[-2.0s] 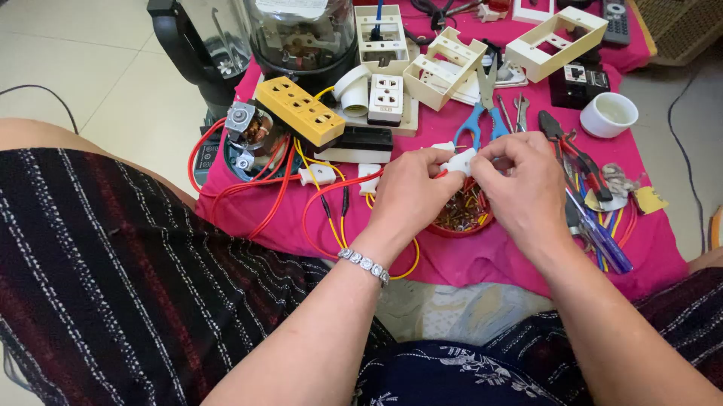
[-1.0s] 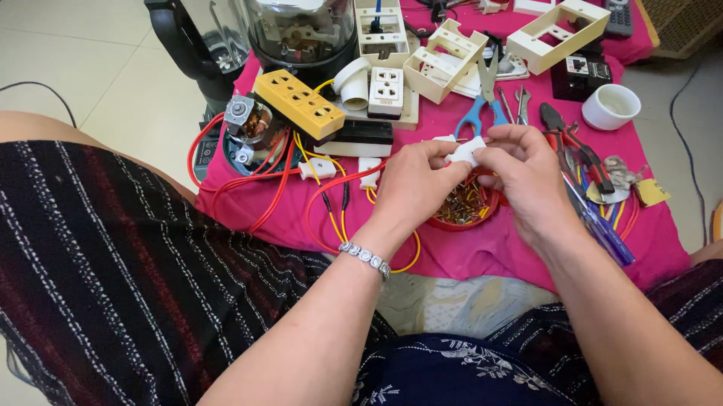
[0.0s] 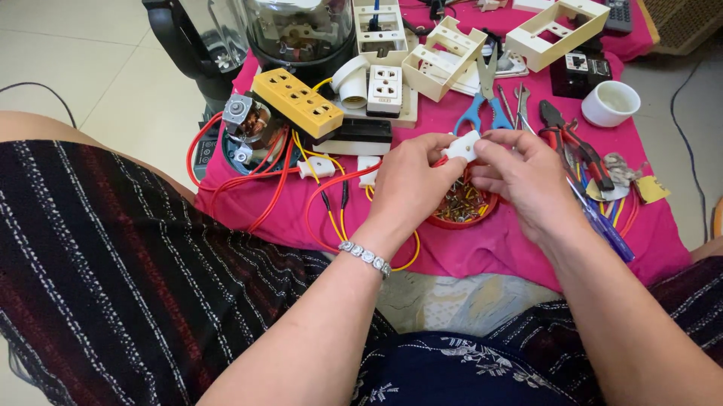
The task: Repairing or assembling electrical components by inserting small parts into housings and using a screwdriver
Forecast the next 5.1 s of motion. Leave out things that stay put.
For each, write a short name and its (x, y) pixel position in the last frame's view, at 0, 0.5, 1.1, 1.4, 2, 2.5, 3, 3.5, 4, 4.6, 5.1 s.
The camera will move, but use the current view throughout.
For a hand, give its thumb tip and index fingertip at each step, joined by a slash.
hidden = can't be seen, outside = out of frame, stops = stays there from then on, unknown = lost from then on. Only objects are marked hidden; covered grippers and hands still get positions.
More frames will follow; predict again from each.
white two-pin plug with red wire: (463, 147) (455, 140) (450, 139) (455, 142) (471, 152) (469, 150) (475, 148) (423, 126) (425, 134) stops
left hand: (459, 165)/(455, 145) (448, 160)/(441, 142) (446, 157)/(436, 141) (449, 160)/(441, 142) (466, 171)/(462, 154) (466, 170)/(461, 151) (465, 166)/(467, 136) (419, 138)/(417, 134) (420, 146)/(422, 145) (427, 147)/(416, 144) (427, 146)/(417, 143)
right hand: (480, 147)/(488, 136) (477, 159)/(484, 139) (490, 155)/(490, 140) (483, 148)/(488, 143) (474, 152)/(488, 136) (473, 146)/(483, 131) (493, 131)/(491, 132) (522, 155)/(502, 144) (510, 181)/(484, 178) (506, 184)/(470, 179) (496, 181)/(457, 172)

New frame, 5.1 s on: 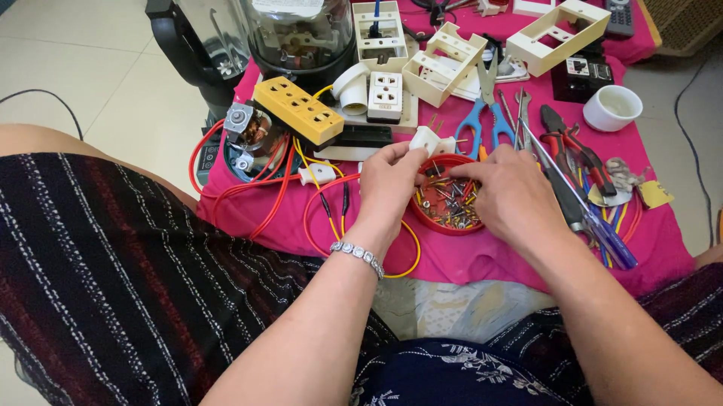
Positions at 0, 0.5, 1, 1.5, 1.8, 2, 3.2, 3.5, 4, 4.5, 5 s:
right hand: (495, 187)/(456, 177) (484, 187)/(445, 175) (503, 184)/(468, 191) (498, 191)/(458, 199) (509, 185)/(472, 185) (507, 185)/(471, 184) (508, 180)/(480, 175) (521, 186)/(485, 183) (513, 180)/(483, 182) (515, 189)/(480, 184) (521, 189)/(480, 188)

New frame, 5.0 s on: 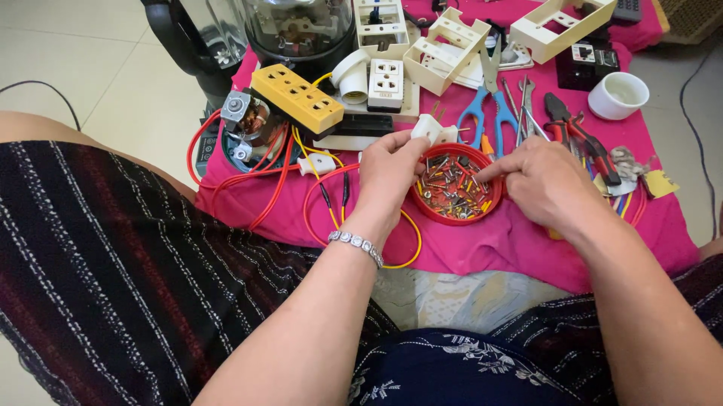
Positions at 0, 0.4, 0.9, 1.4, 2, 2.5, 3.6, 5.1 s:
right hand: (525, 178)/(484, 178) (511, 193)/(475, 202) (515, 188)/(476, 193) (498, 192)/(457, 194) (507, 182)/(465, 191) (493, 185)/(457, 190) (513, 173)/(477, 172) (527, 181)/(491, 178)

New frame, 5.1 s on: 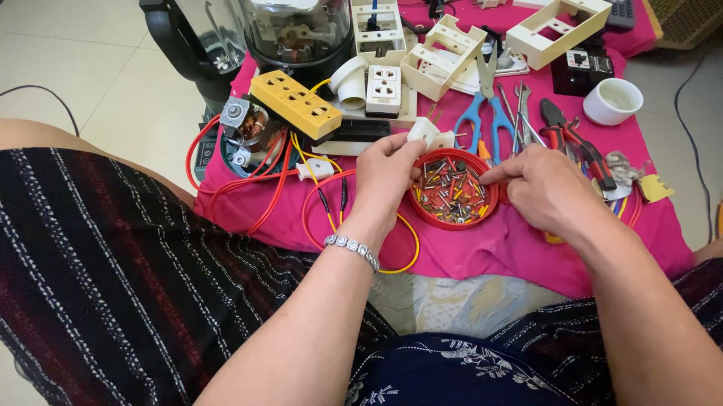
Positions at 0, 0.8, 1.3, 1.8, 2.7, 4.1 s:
white two-pin plug with red wire: (423, 132) (424, 133) (424, 133) (424, 133) (459, 142) (464, 145)
left hand: (418, 147)/(421, 142) (419, 148)/(420, 143) (421, 148)/(421, 143) (425, 147)/(416, 144) (454, 159)/(446, 149) (462, 165)/(452, 155)
right hand: (524, 186)/(488, 183) (529, 183)/(492, 183) (508, 183)/(495, 179) (483, 195)/(484, 196) (478, 156)/(477, 151) (463, 146)/(487, 140)

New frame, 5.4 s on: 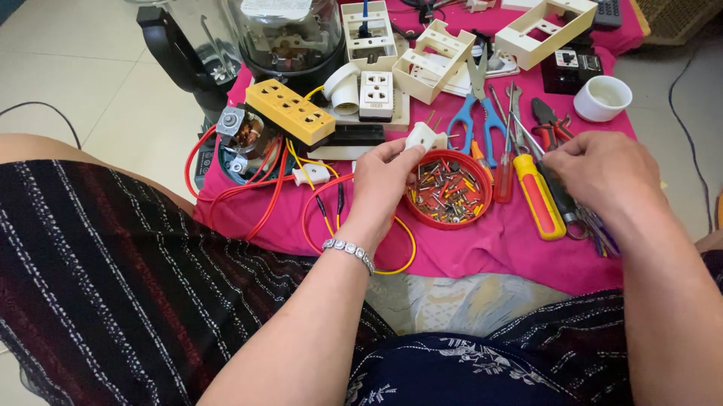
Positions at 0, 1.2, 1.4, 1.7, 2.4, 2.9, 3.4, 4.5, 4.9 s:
white two-pin plug with red wire: (420, 139) (417, 137) (419, 138) (418, 139) (422, 138) (412, 128) (408, 127) (403, 121) (402, 121)
long red-handled screwdriver: (506, 148) (524, 190) (525, 192) (524, 194) (524, 196) (518, 200) (515, 195) (511, 193) (503, 195)
left hand: (418, 150)/(419, 146) (417, 150)/(414, 144) (417, 150)/(414, 144) (417, 150)/(415, 145) (421, 151)/(414, 143) (412, 144)/(404, 126) (408, 141)/(401, 127) (401, 137)/(393, 118) (400, 137)/(394, 117)
right hand: (549, 159)/(562, 166) (549, 217)/(540, 200) (551, 221)/(543, 207) (546, 220)/(537, 207) (548, 215)/(537, 210) (532, 226)/(536, 207) (536, 213)/(532, 201) (534, 215)/(529, 201) (543, 196)/(519, 211)

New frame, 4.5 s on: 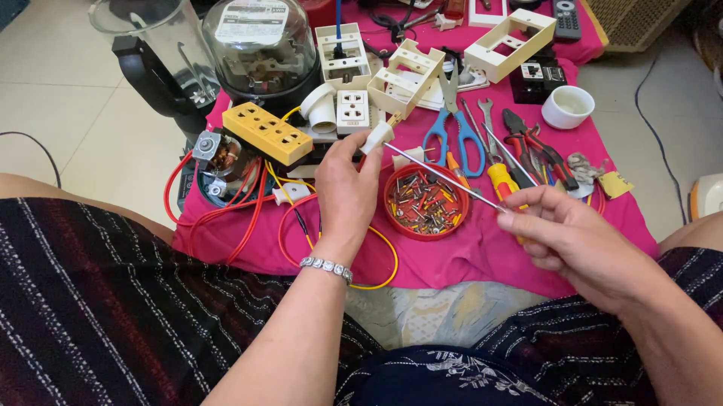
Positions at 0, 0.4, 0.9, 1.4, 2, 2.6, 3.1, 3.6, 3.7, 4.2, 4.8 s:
right hand: (509, 222)/(505, 209) (516, 203)/(495, 218) (521, 199)/(503, 223) (518, 201)/(493, 229) (502, 224)/(490, 214) (502, 225)/(492, 224) (494, 230)/(482, 226) (503, 228)/(487, 221) (504, 221)/(486, 223) stops

